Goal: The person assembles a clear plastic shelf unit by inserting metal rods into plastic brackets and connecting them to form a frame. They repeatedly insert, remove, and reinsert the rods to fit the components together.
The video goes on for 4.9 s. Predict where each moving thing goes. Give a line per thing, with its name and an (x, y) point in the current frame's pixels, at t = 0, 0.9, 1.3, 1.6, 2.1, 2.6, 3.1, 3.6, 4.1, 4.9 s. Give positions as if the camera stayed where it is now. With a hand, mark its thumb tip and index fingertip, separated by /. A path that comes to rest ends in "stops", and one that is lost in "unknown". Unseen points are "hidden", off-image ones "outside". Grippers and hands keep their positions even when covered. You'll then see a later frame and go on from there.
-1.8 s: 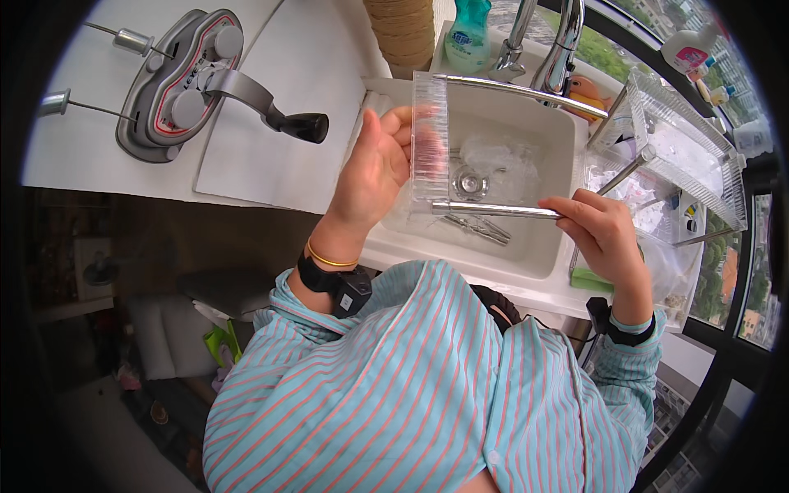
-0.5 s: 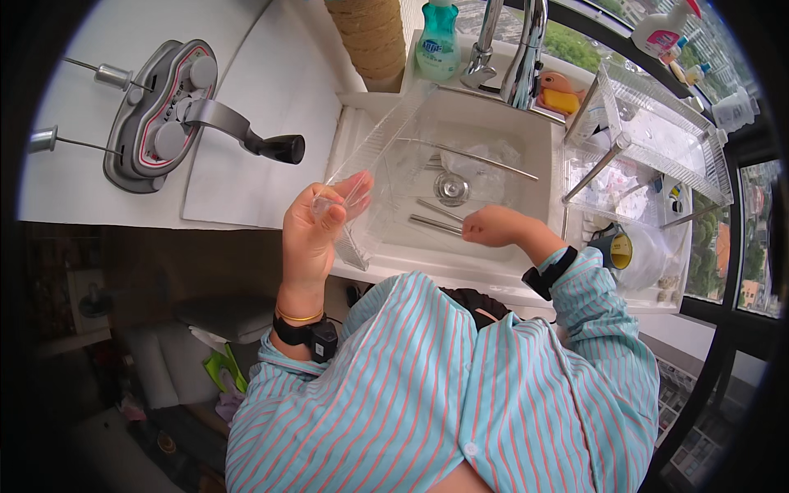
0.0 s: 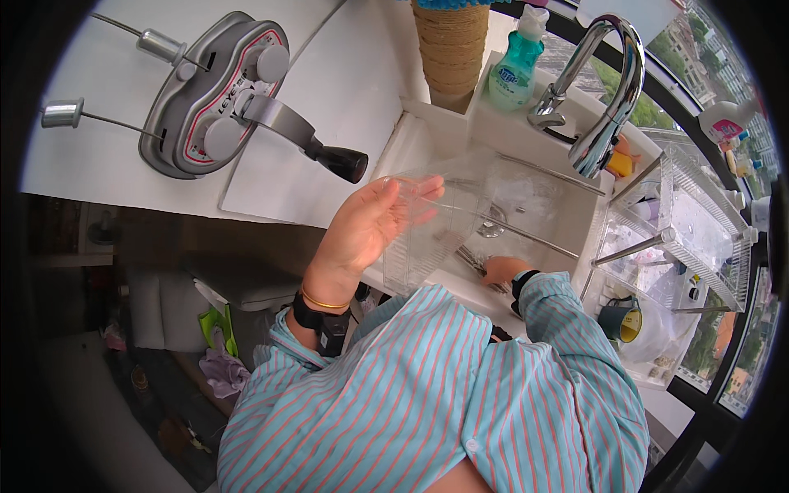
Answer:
clear plastic shelf tray: (434, 216) (419, 222) (428, 221) (429, 225) (426, 238) (426, 238) (444, 250) (399, 205) (423, 217) (434, 216)
chrome metal rod: (518, 230) (509, 226) (508, 229) (518, 239) (517, 245) (509, 247) (508, 279) (500, 279) (504, 317) (469, 258)
chrome metal rod: (552, 173) (529, 164) (527, 167) (537, 174) (555, 187) (541, 187) (535, 218) (519, 208) (527, 249) (482, 192)
chrome metal rod: (476, 260) (482, 261) (523, 317) (531, 313) (499, 280) (494, 286) (530, 239) (505, 178) (533, 244) (479, 247)
chrome metal rod: (472, 264) (481, 267) (523, 320) (543, 309) (544, 275) (532, 275) (605, 187) (482, 326) (461, 356) (443, 351)
left hand: (390, 179)/(421, 186) (383, 170)/(404, 189) (393, 165)/(427, 170) (401, 166)/(434, 171) (419, 175)/(446, 184) (433, 195)/(449, 198) (444, 241)/(454, 239) (392, 170)/(402, 202) (420, 180)/(423, 215) (430, 187)/(454, 181)
right hand: (484, 282)/(490, 275) (505, 273)/(510, 274) (564, 321)/(567, 317) (582, 324)/(583, 315) (578, 279)/(577, 273) (584, 284)/(586, 270) (621, 234)/(614, 220) (555, 306)/(559, 295) (552, 320)/(559, 310) (538, 305)/(548, 299)

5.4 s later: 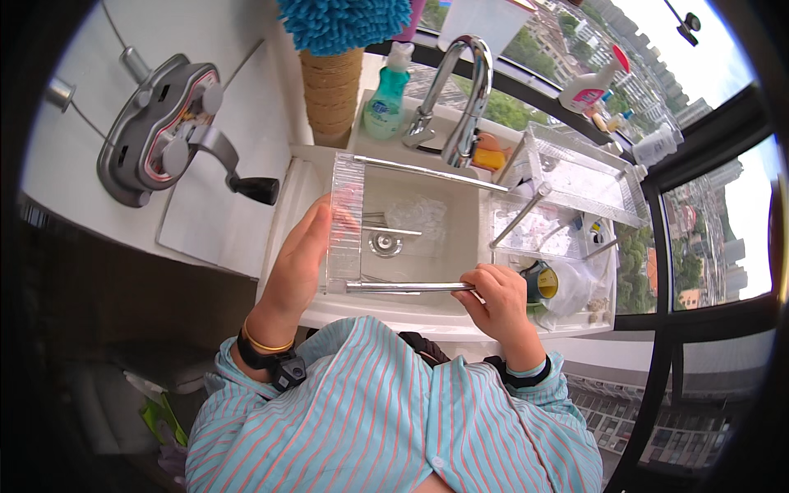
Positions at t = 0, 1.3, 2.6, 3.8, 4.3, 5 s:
clear plastic shelf tray: (345, 223) (663, 53) (665, 92) hidden hidden hidden
chrome metal rod: (391, 230) (540, 132) (596, 115) (536, 93) (561, 98) (565, 103)
chrome metal rod: (374, 214) (563, 80) (611, 92) (570, 63) (588, 88) (590, 100)
chrome metal rod: (432, 174) (680, 133) (676, 148) (656, 140) (656, 155) (661, 164)
chrome metal rod: (413, 287) (702, 168) (682, 163) (676, 176) (673, 185) (682, 200)
left hand: (317, 207)/(356, 225) (655, 96)/(651, 117) (621, 52)/(616, 73) (638, 185)/(654, 165) (632, 224)/(630, 218) (634, 235)/(632, 227)
right hand: (454, 296)/(470, 286) (689, 183)/(678, 177) (671, 178)/(664, 172) (662, 190)/(654, 187) (662, 196)/(655, 194) (663, 211)/(658, 212)

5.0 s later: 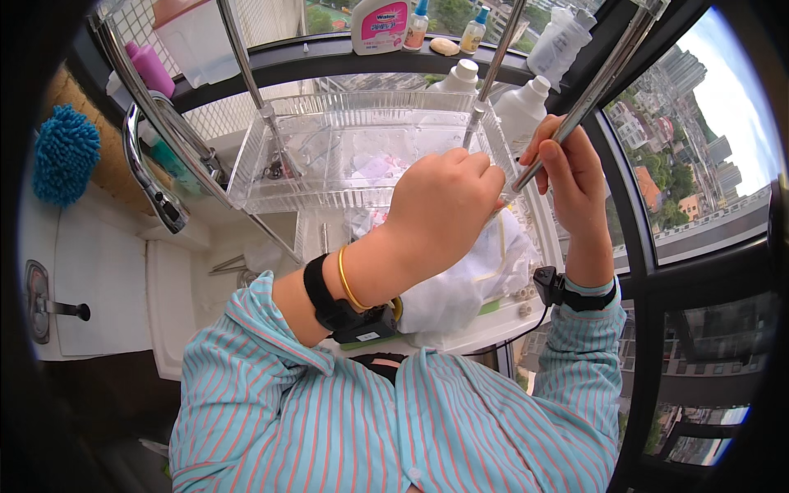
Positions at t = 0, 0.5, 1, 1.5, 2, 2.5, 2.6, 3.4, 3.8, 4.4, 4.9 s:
clear plastic shelf tray: hidden hidden hidden hidden (627, 19) outside outside outside outside outside outside
chrome metal rod: (160, 123) (147, 173) (156, 200) (158, 174) (146, 178) (204, 122) (193, 96) (153, 161) (157, 167) (162, 179) (168, 177)
chrome metal rod: (240, 55) (238, 65) (237, 71) (256, 60) (240, 54) (264, 49) (264, 53) (236, 70) (228, 72) (219, 82) (224, 93)
chrome metal rod: (501, 52) (511, 66) (505, 77) (522, 79) (539, 65) (529, 66) (529, 64) (520, 54) (509, 45) (497, 40) (487, 42)
chrome metal rod: (586, 101) (613, 133) (604, 124) (613, 151) (618, 173) (603, 150) (603, 151) (604, 147) (602, 123) (585, 111) (566, 99)
clear two-tier rack with metal legs: (364, 154) (372, 163) (374, 167) (376, 164) (381, 162) (346, 167) stops
left hand: (496, 204)/(483, 193) (499, 222)/(490, 212) (500, 222)/(493, 211) (502, 222)/(490, 213) (503, 233)/(498, 226) (427, 251)/(443, 242) (237, 192)/(207, 173) (250, 89)/(263, 68) (257, 93)/(272, 86) (246, 103)/(257, 108) (193, 96)/(195, 72)
right hand: (543, 139)/(535, 145) (570, 159)/(558, 163) (562, 155)/(553, 160) (569, 174)/(553, 174) (590, 122)/(550, 108) (517, 68)/(499, 67) (517, 68)/(499, 66) (501, 80)/(492, 85) (492, 75)/(485, 81) (489, 87)/(471, 81) (485, 77)/(467, 75)

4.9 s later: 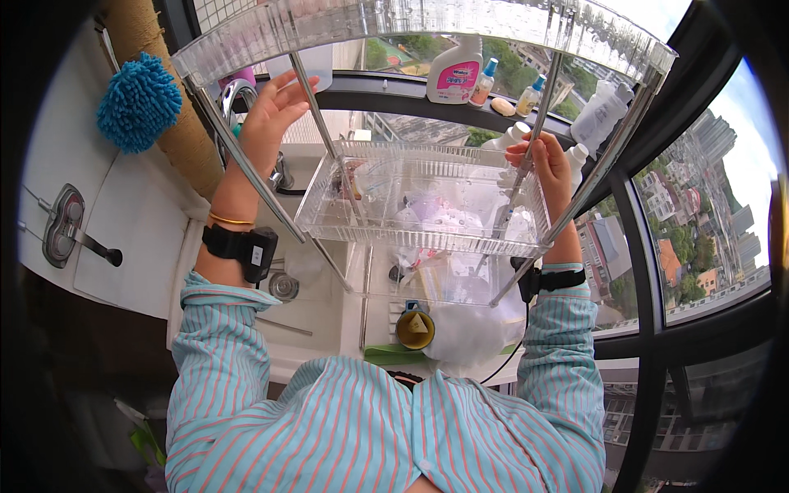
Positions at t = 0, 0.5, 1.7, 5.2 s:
clear plastic shelf tray: (432, 25) (443, 37) (374, 5) hidden
chrome metal rod: (243, 164) (268, 222) (219, 237) hidden
chrome metal rod: (313, 105) hidden (259, 170) hidden
chrome metal rod: (542, 111) (526, 116) (514, 98) hidden
chrome metal rod: (600, 166) (570, 163) (576, 160) hidden
clear two-tier rack with metal legs: (422, 197) (422, 197) (385, 204) (415, 202)
left hand: (291, 99)/(295, 78) (382, 68)/outside outside unknown
right hand: (537, 141)/(523, 138) (526, 140)/(511, 134) (500, 254)/(511, 207) (578, 226)/(559, 197)

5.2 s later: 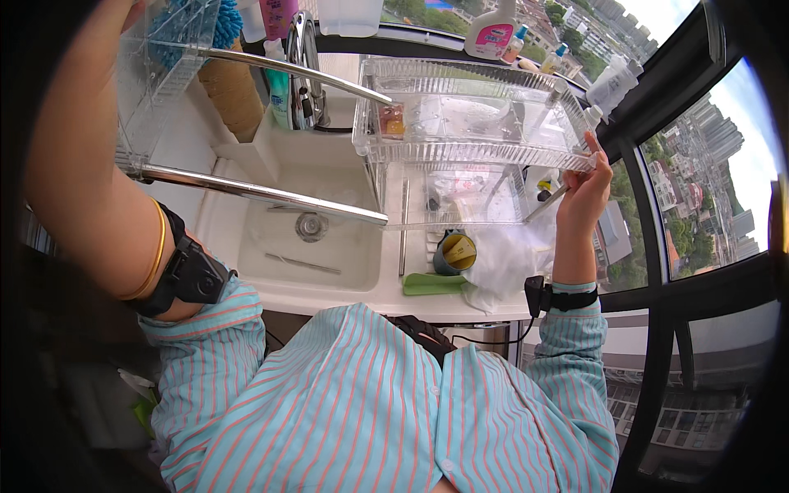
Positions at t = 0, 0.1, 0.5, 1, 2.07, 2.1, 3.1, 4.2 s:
clear plastic shelf tray: hidden (196, 41) outside hidden outside outside (654, 30) (626, 11)
chrome metal rod: hidden (286, 190) (303, 185) (343, 121) (353, 69) (354, 71) (386, 81) (394, 56)
chrome metal rod: hidden (337, 61) (381, 55) (422, 9) (407, 19) (408, 20) (443, 41) (443, 34)
chrome metal rod: hidden hidden (689, 60) outside (581, 9) (579, 8) (596, 42) (576, 73)
chrome metal rod: hidden hidden hidden (696, 97) (617, 59) (615, 57) (624, 120) (629, 114)
clear two-tier rack with metal legs: (475, 117) (488, 116) (487, 122) (480, 107) (490, 108) stops
right hand: (602, 154)/(585, 132) (604, 164)/(589, 143) (589, 164)/(574, 147) (578, 143)/(562, 136) (623, 74)/(596, 51) (614, 74)/(589, 54) (615, 120)/(599, 121) (564, 87)/(555, 92)

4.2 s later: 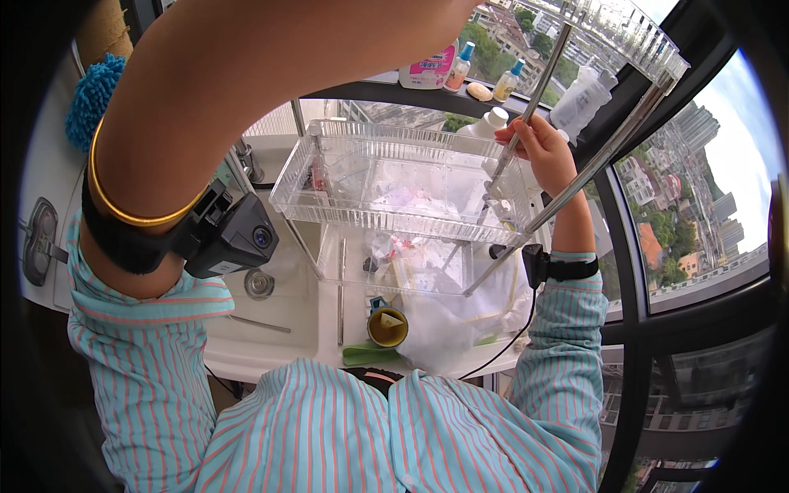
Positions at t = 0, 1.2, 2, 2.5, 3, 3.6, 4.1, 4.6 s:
clear plastic shelf tray: (610, 31) (555, 15) (581, 26) hidden hidden hidden hidden outside
chrome metal rod: (237, 173) (282, 95) (242, 95) (236, 102) (264, 98) (260, 110) (261, 123) (230, 113)
chrome metal rod: (298, 117) (332, 48) (311, 54) (309, 68) (303, 79) (303, 79) (303, 79) (299, 70)
chrome metal rod: (534, 101) (562, 111) (546, 107) (542, 111) (535, 105) (531, 107) (531, 109) (517, 84)
chrome metal rod: (600, 160) (616, 195) (610, 183) (603, 189) (590, 168) (590, 168) (590, 168) (582, 145)
left hand: outside (323, 109)/(341, 108) (313, 124)/(322, 124) (310, 124)/(324, 120) (251, 124)/(308, 144) (271, 189)/(290, 202) (284, 233)/(301, 202) (241, 145)/(264, 169)
right hand: (518, 121)/(507, 127) (536, 145)/(523, 144) (521, 144)/(510, 146) (519, 143)/(508, 145) (516, 139)/(502, 135) (518, 138)/(503, 136) (517, 137)/(503, 138) (628, 142)/(572, 106)

